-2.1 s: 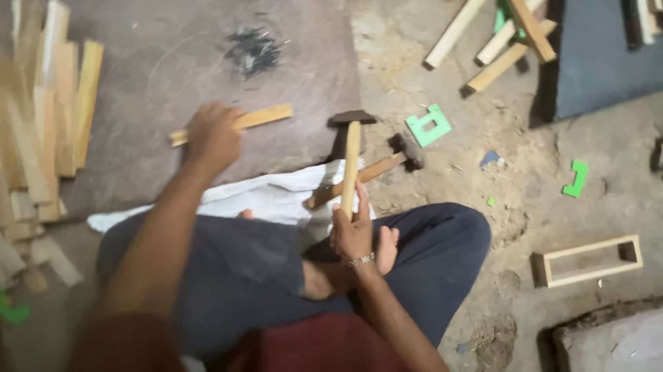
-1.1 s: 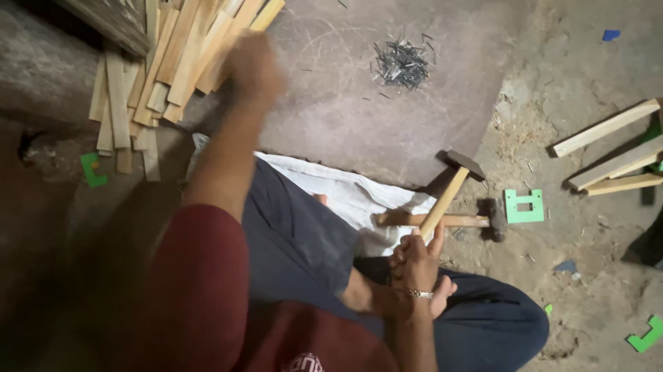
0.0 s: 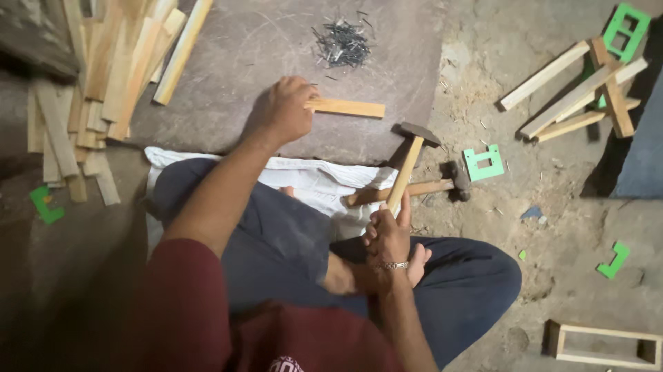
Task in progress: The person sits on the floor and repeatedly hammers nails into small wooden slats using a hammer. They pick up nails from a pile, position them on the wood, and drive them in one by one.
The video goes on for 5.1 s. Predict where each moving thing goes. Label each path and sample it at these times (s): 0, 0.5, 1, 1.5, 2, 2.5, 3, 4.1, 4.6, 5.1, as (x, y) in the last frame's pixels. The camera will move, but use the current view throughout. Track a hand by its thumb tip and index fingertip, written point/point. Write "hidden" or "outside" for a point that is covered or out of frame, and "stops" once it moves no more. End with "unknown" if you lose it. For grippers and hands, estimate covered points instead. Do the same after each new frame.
hammer with light wooden handle: (406, 170) (408, 164) (401, 163) (397, 168) (398, 166) (398, 164) (383, 142) (407, 178) (413, 173) (407, 172)
orange-brown wooden slat: (331, 106) (327, 108) (327, 108) (327, 108) (326, 116) (324, 112) (305, 110) (387, 79) (321, 122) (322, 116)
left hand: (309, 104)/(316, 93) (337, 55)/(334, 53) (332, 47)/(332, 46) (354, 117)/(358, 107) (364, 106)/(366, 98) (368, 109)/(372, 102) (366, 113)/(360, 75) (380, 89)/(375, 70) (293, 116)/(286, 97) (346, 81)/(338, 81)
right hand: (384, 208)/(405, 189) (384, 207)/(406, 189) (375, 208)/(403, 185) (374, 215)/(400, 191) (374, 215)/(398, 190) (374, 211)/(401, 188) (376, 205)/(395, 174) (383, 214)/(413, 194) stops

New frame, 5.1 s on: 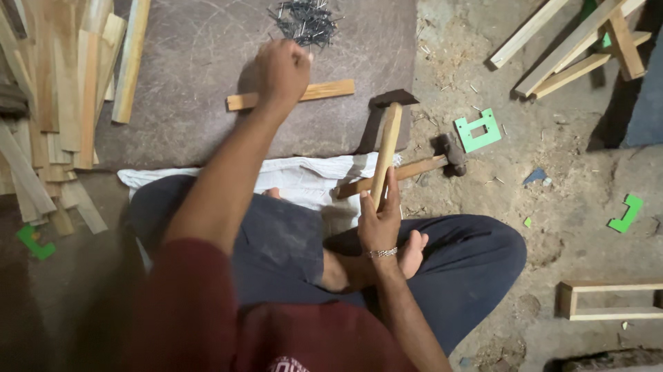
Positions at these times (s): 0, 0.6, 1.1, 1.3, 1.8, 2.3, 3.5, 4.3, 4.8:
hammer with light wooden handle: (387, 147) (383, 149) (379, 145) (361, 130) (366, 147) (368, 143) (351, 110) (373, 152) (373, 153)
orange-brown wooden slat: (292, 95) (292, 95) (292, 95) (292, 95) (266, 100) (268, 100) (266, 92) (440, 45) (525, 46)
left hand: (312, 59)/(304, 59) (305, 60)/(299, 61) (311, 55)/(305, 54) (314, 68)/(308, 66) (322, 84)/(323, 77) (323, 87)/(323, 80) (312, 86)/(304, 52) (454, 30)/(442, 13) (192, 63)/(173, 45)
right hand: (365, 195)/(393, 171) (363, 196)/(388, 170) (360, 195)/(383, 167) (352, 193)/(370, 163) (350, 197)/(375, 168) (353, 197)/(377, 168) (346, 187)/(363, 158) (350, 197)/(374, 177) (349, 194)/(375, 171)

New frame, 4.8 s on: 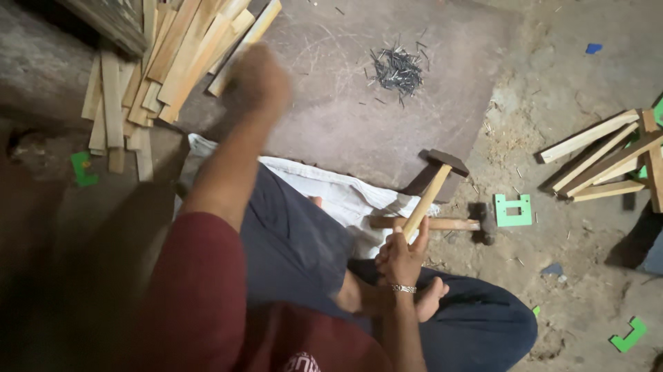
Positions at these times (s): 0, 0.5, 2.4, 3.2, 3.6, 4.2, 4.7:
hammer with light wooden handle: (429, 196) (426, 190) (441, 187) (441, 189) (440, 187) (431, 166) (428, 184)
yellowish wooden slat: (245, 48) (347, 72) (373, 124) (364, 120) (364, 120) (364, 120) (344, 122)
left hand: (293, 75)/(283, 57) (313, 93)/(309, 78) (365, 125)/(369, 116) (375, 96)/(372, 95) (390, 78)/(386, 71) (373, 114)/(374, 106) (396, 128)/(398, 125)
right hand: (397, 228)/(424, 214) (397, 223)/(423, 209) (411, 220)/(435, 208) (409, 221)/(432, 210) (408, 221)/(433, 210) (399, 216)/(428, 198) (399, 225)/(429, 209)

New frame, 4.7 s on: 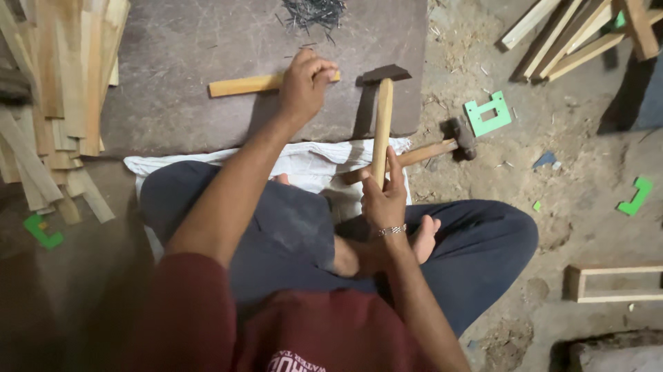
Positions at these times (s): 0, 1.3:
left hand: (330, 72)/(332, 68) (336, 74)/(338, 54)

